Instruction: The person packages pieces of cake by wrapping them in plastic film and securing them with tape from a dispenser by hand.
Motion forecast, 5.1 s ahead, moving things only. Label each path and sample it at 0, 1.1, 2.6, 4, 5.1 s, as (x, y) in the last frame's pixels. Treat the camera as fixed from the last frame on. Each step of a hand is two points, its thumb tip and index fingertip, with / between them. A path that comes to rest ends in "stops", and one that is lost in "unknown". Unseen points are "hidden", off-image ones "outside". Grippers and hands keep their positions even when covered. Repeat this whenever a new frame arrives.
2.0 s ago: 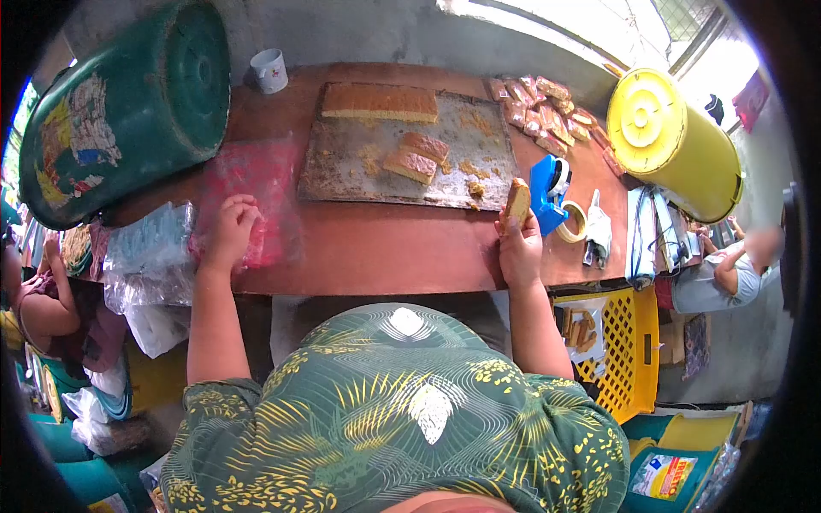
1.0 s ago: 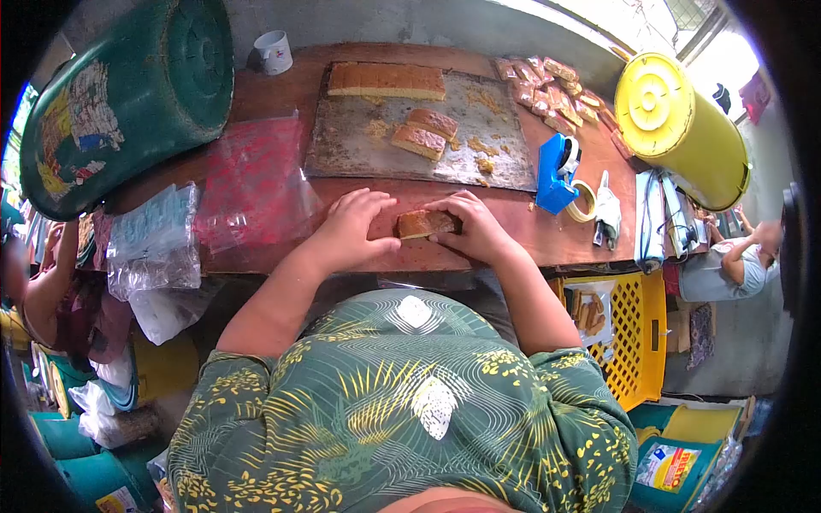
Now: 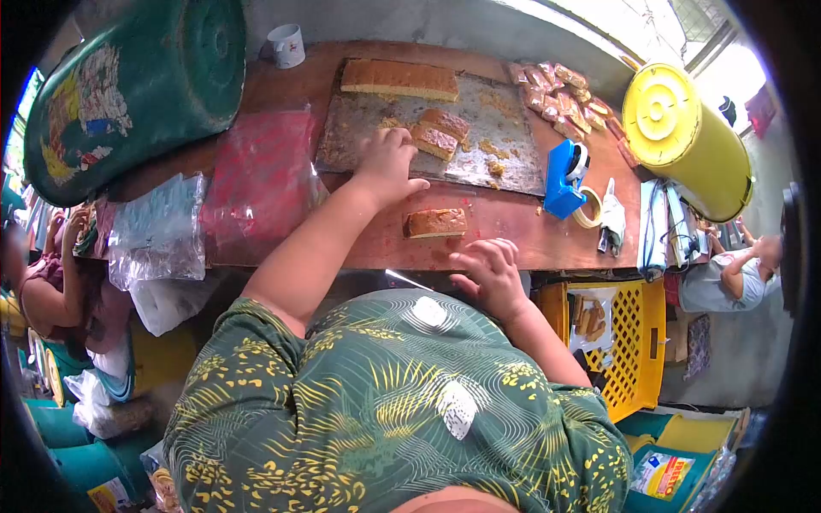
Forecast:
cake slice: (436, 223) (440, 227) (434, 222) (445, 234) (455, 238)
clear plastic wrapper with red print: (434, 226) (441, 222) (434, 222) (445, 234) (455, 238)
left hand: (423, 177)/(411, 155) (418, 213)/(422, 184) (407, 241)/(402, 219) (446, 258)/(453, 213) (441, 244)/(443, 222)
right hand: (461, 281)/(457, 258) (469, 220)/(473, 225) (460, 248)/(464, 229) (572, 193)/(576, 202) (577, 179)/(568, 187)

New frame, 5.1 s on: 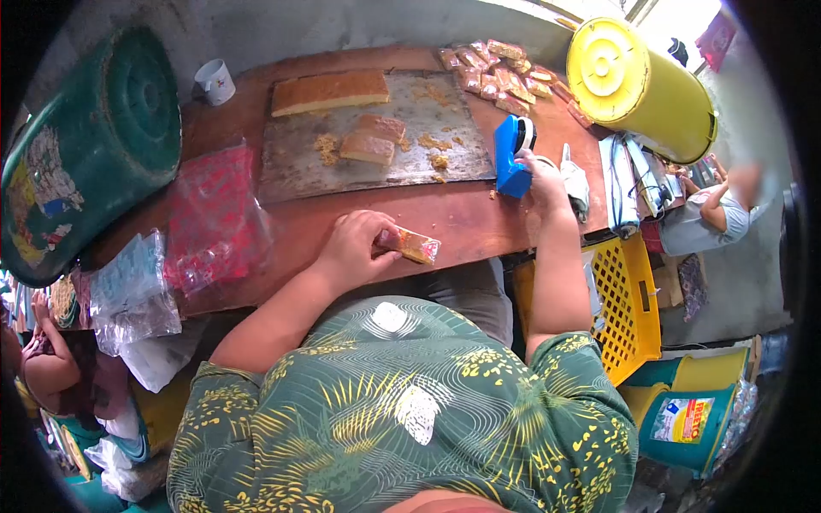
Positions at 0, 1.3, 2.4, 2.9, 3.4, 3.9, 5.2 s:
cake slice: (409, 242) (408, 233) (562, 88) stops
cake slice: (367, 149) (367, 149) (401, 142) (499, 157) (377, 220) (377, 229) (387, 234)
clear plastic wrapper with red print: (409, 242) (408, 233) (562, 88) stops
clear plastic wrapper with red print: hidden hidden (218, 216) (386, 220) (374, 239) (377, 232) (389, 230)
left hand: (394, 252)/(391, 231) (378, 251)/(368, 228) (205, 203)/(208, 202) (398, 251)/(394, 238) (356, 265)/(341, 216) (354, 198)/(341, 159) (379, 235)/(389, 186)
right hand: (526, 153)/(519, 164) (425, 246)/(424, 231) (406, 164)/(417, 136) (485, 173)/(500, 158) (391, 236)/(381, 204) (421, 282)/(410, 246) (399, 238)/(399, 221)

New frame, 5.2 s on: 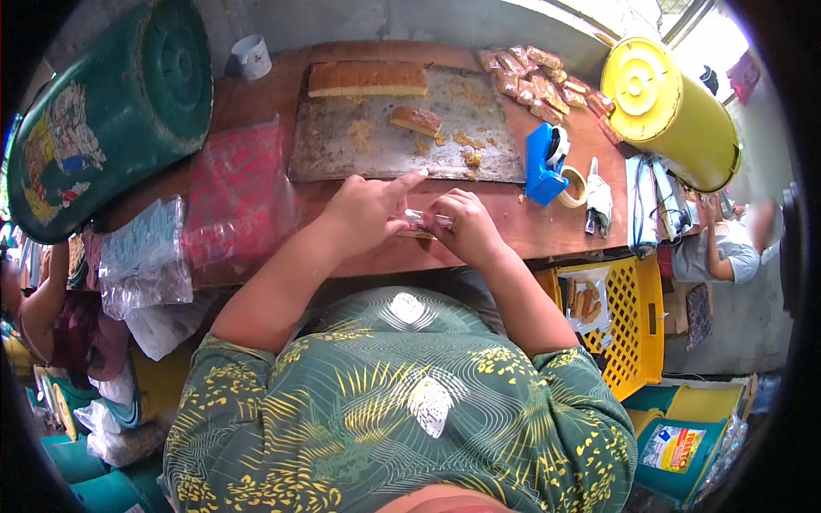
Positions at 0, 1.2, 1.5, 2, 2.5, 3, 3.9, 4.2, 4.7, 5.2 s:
cake slice: (417, 224) (415, 223) (414, 223) (413, 226) (421, 204) (424, 228) (432, 230) (431, 228) (437, 235) (440, 229)
clear plastic wrapper with red print: (419, 221) (415, 219) (414, 223) (413, 226) (421, 204) (424, 228) (432, 230) (431, 228) (437, 235) (440, 229)
left hand: (409, 225)/(425, 177) (380, 220)/(374, 214) (376, 220)/(368, 214) (373, 236)/(376, 233) (408, 208)/(404, 192) (425, 256)/(428, 203) (434, 256)/(433, 201) (428, 247)/(434, 200) (417, 240)/(430, 209) (429, 241)/(426, 218)
right hand: (427, 231)/(429, 214) (445, 224)/(454, 221) (452, 219)/(465, 214) (454, 232)/(449, 227) (425, 264)/(449, 213) (429, 254)/(432, 238) (557, 194)/(562, 208) (434, 269)/(439, 264) (537, 166)/(549, 163) (553, 190)/(559, 199)

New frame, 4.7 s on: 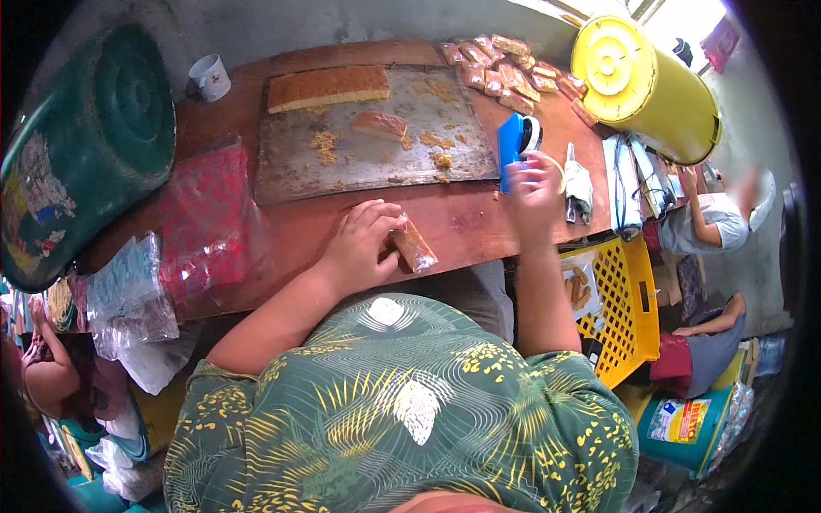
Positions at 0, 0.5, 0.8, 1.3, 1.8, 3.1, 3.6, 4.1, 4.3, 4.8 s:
cake slice: (412, 245) (415, 237) (416, 242) (414, 246) hidden (575, 126) stops
cake slice: (380, 126) (380, 126) (380, 126) (380, 126) (380, 126) (461, 189) (461, 185) (389, 216) (376, 229) (380, 235)
clear plastic wrapper with red print: (412, 245) (415, 237) (416, 242) (414, 246) hidden (575, 126) stops
clear plastic wrapper with red print: hidden hidden hidden hidden (210, 218) (209, 222) (296, 204) (366, 245) (371, 242) (383, 236)
left hand: (391, 252)/(401, 220) (403, 253)/(397, 230) (408, 262)/(404, 238) (406, 267)/(399, 236) (231, 227)/(215, 228) (224, 229)/(223, 235) (337, 209)/(337, 207) (355, 267)/(337, 216) (355, 268)/(335, 215) (359, 196)/(346, 156)
right hand: (510, 162)/(522, 157) (529, 183)/(536, 191) (457, 216)/(460, 224) (421, 261)/(429, 246) (402, 131)/(407, 93) (466, 208)/(475, 185) (464, 205)/(479, 177) (403, 237)/(404, 197) (393, 243)/(384, 206) (424, 286)/(416, 270)

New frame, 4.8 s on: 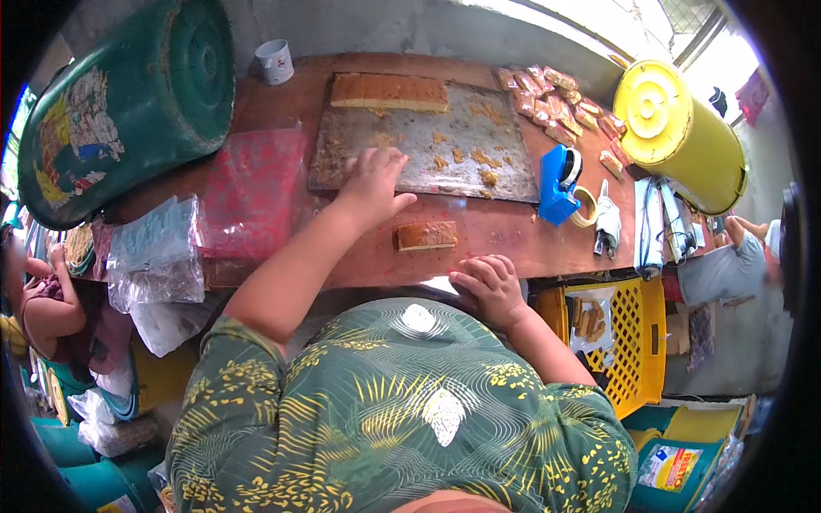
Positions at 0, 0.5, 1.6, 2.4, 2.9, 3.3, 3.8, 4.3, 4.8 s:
cake slice: (426, 236) (426, 236) (433, 238) (429, 244) (434, 237) (447, 235) (451, 245) stops
clear plastic wrapper with red print: (427, 239) (434, 228) (433, 233) (428, 244) (434, 238) (446, 235) (450, 245) stops
left hand: (410, 198)/(404, 159) (429, 223)/(437, 201) (402, 227)/(406, 224) (391, 254)/(394, 250) (414, 247)/(408, 222) (424, 241)/(441, 215) (449, 272)/(452, 220) (448, 268)/(452, 220) (432, 257)/(448, 220)
right hand: (457, 293)/(454, 275) (457, 234)/(460, 224) (459, 236)/(457, 231) (459, 263)/(455, 255) (449, 276)/(457, 242) (465, 261)/(459, 245) (577, 188)/(572, 193) (562, 216)/(565, 226) (444, 260)/(452, 235)

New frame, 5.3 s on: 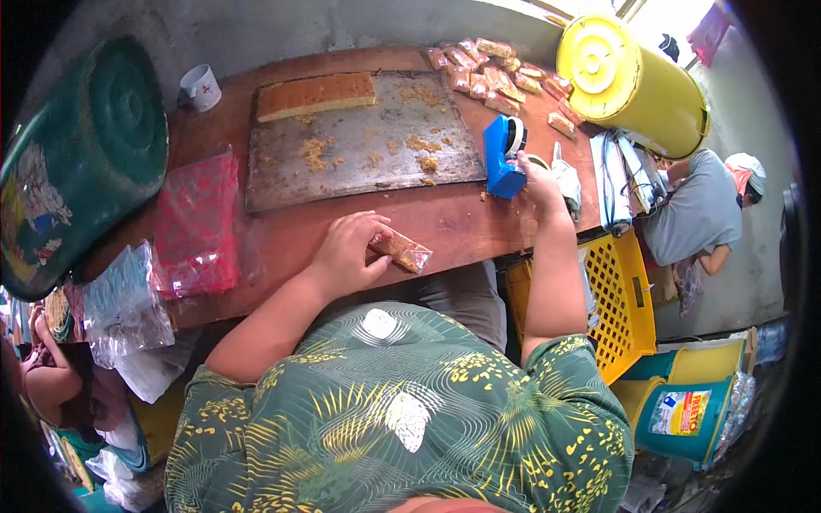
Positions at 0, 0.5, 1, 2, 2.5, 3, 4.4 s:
left hand: (384, 257)/(385, 234) (389, 264)/(387, 242) (388, 268)/(382, 245) (381, 209)/(383, 189) (386, 210)/(387, 192) (386, 215)/(386, 194) (388, 207)/(387, 197)
right hand: (519, 156)/(513, 166) (498, 193)/(500, 201) (415, 245)/(440, 245) (338, 84)/(351, 75) (323, 78)/(341, 74) (336, 84)/(354, 68) (295, 84)/(311, 75)

